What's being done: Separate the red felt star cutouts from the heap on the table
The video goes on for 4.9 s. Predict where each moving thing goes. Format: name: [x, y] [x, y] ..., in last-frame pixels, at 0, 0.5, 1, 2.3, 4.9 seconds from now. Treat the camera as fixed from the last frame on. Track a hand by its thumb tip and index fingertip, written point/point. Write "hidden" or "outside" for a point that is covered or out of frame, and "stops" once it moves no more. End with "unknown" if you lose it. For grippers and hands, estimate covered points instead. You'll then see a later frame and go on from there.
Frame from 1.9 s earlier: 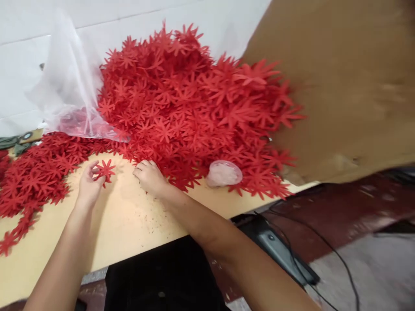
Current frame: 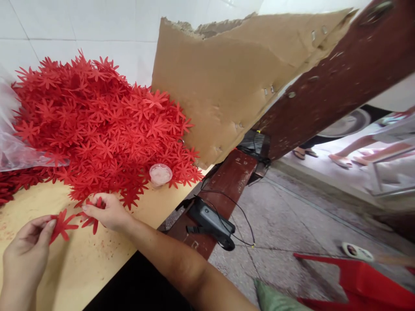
red felt star cutout: [62, 225] [84, 216] [88, 215] [84, 222] hidden
left hand: [58, 220]/[53, 219] [73, 216]/[71, 219] [85, 221]/[86, 220] [62, 221]/[56, 212] [92, 220]/[70, 167]
right hand: [73, 209]/[92, 209] [87, 207]/[98, 203] [90, 208]/[100, 201] [108, 189]/[113, 195] [112, 173]/[72, 158]

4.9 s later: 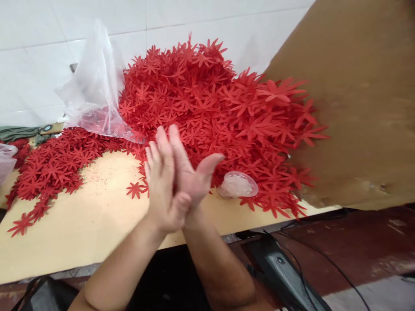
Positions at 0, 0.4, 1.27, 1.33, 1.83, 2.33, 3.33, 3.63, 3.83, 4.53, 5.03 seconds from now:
small stack of red felt star cutouts: hidden hidden [147, 183] [149, 187] [147, 183] [151, 180] [151, 179] [161, 183] [160, 187] stops
left hand: [185, 188]/[166, 137] [150, 150]/[142, 130] [134, 163]/[151, 149] [137, 165]/[153, 149] [136, 169]/[154, 155] [148, 173]/[148, 174] [145, 177]/[157, 175] [155, 179]/[165, 177] [154, 181]/[166, 182] [164, 183]/[160, 184] [156, 180]/[156, 181]
right hand: [208, 154]/[164, 131] [189, 161]/[145, 152] [150, 191]/[142, 158] [153, 189]/[142, 156] [146, 184]/[140, 159] [152, 170]/[145, 165] [237, 178]/[239, 179] [171, 185]/[171, 171] [158, 185]/[156, 182] [161, 179]/[165, 181] [160, 180]/[170, 186]

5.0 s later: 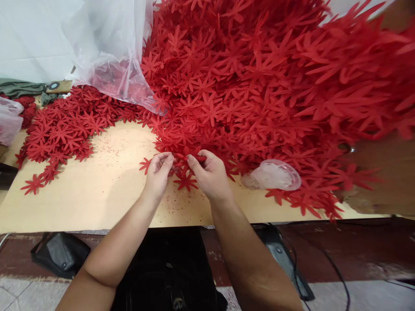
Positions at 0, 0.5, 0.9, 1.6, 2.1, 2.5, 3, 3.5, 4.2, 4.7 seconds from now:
small stack of red felt star cutouts: [178, 162] [177, 161] [180, 167] [183, 160] [175, 162] [174, 160] [163, 157] [164, 159] [172, 162] [175, 159]
left hand: [176, 155]/[175, 156] [175, 154]/[177, 154] [176, 155]/[186, 158] [181, 162]/[179, 156] [171, 160]/[169, 159] [181, 160]/[171, 158] [159, 154]/[163, 151] [164, 158]/[166, 152] [177, 160]/[174, 152] [180, 159]/[176, 152]
right hand: [182, 155]/[191, 163] [185, 163]/[193, 157] [176, 163]/[180, 167] [182, 167]/[182, 168] [180, 164]/[187, 173] [175, 163]/[179, 171] [211, 156]/[217, 164] [197, 151]/[199, 142] [312, 183]/[335, 183] [283, 156]/[285, 150]

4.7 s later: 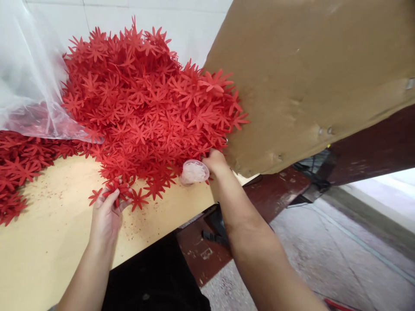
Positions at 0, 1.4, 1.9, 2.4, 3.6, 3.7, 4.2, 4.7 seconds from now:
small stack of red felt star cutouts: [118, 190] [123, 197] [122, 199] [117, 198] [108, 197] [112, 199] [108, 194] [103, 194]
left hand: [121, 189]/[118, 182] [121, 191]/[126, 190] [118, 195]/[122, 196] [117, 193]/[117, 200] [115, 192]/[113, 190] [126, 195]/[117, 188] [119, 188]/[116, 192] [111, 187]/[108, 193]

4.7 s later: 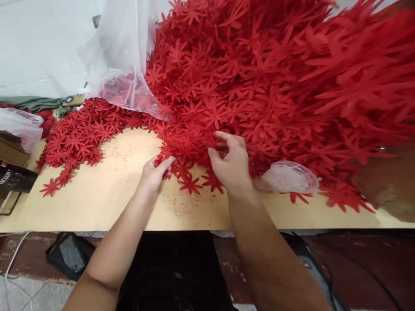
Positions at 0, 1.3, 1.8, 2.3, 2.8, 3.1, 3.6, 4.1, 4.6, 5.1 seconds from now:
small stack of red felt star cutouts: [165, 162] [168, 166] [164, 167] [163, 165] [166, 152] [175, 140] [164, 133] [168, 140] [171, 134] [164, 134]
left hand: [175, 157]/[170, 162] [172, 161]/[168, 175] [176, 165]/[167, 166] [175, 161]/[164, 165] [177, 151]/[173, 150] [187, 138]/[181, 135] [172, 134]/[167, 133] [177, 142]/[173, 134] [182, 135]/[179, 134] [172, 135]/[168, 136]
right hand: [206, 146]/[211, 135] [205, 134]/[217, 149] [197, 132]/[203, 135] [193, 129]/[197, 126] [191, 128]/[195, 130] [181, 130]/[194, 138] [188, 131]/[196, 131] [190, 130]/[195, 128] [181, 131]/[187, 131] [195, 125]/[195, 126]

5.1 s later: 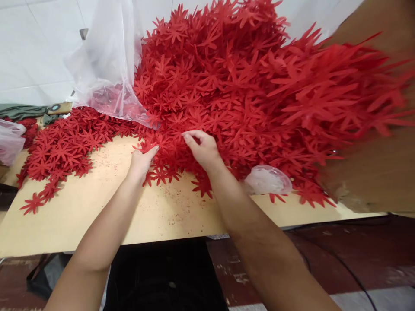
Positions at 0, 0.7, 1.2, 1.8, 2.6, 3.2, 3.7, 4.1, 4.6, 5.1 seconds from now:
small stack of red felt star cutouts: [154, 143] [162, 146] [156, 147] [165, 149] [162, 153] [165, 151] [162, 152] [161, 153] [165, 156] [162, 152]
red felt star cutout: hidden hidden hidden hidden hidden [177, 147] [200, 140] hidden hidden hidden
red felt star cutout: hidden hidden hidden hidden hidden hidden hidden hidden [172, 153] [199, 145]
left hand: [161, 145]/[157, 146] [167, 148]/[165, 147] [161, 151]/[161, 154] [172, 152]/[171, 158] [170, 147]/[162, 163] [175, 154]/[172, 160] [169, 153]/[167, 159] [169, 155]/[169, 157] [169, 147]/[163, 164] [167, 151]/[166, 157]
right hand: [183, 135]/[183, 136] [174, 145]/[183, 142] [175, 142]/[177, 133] [167, 153]/[171, 154] [157, 162]/[162, 157] [175, 145]/[175, 149] [193, 135]/[196, 139] [163, 157]/[167, 146] [163, 157]/[170, 154] [196, 139]/[205, 139]

